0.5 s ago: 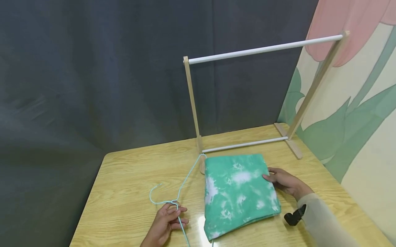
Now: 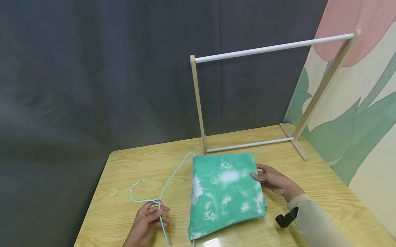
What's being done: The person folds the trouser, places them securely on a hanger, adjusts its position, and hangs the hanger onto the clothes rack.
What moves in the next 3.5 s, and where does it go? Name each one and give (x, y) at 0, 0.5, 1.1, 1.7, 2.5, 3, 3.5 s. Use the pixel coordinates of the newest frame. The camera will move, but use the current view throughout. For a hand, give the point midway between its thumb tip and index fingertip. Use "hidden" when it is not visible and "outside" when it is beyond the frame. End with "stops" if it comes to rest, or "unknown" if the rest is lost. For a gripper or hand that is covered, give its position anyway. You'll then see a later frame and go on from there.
green and white tie-dye trousers: (226, 191) (218, 191) (216, 190) (217, 189) (217, 188) (217, 190) hidden
right hand: (256, 171) (245, 174) (241, 199) (246, 195) (248, 200) (238, 183) unknown

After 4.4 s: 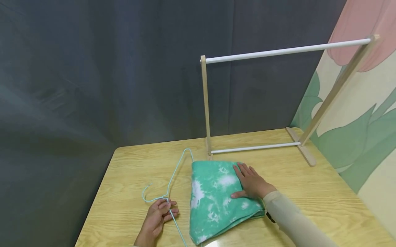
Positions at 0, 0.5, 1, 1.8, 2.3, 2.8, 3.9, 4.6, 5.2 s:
left hand: (176, 201) (176, 201) (174, 201) (171, 204) (199, 205) (216, 215) (218, 217) (209, 202) (211, 190)
right hand: (236, 181) (237, 197) stops

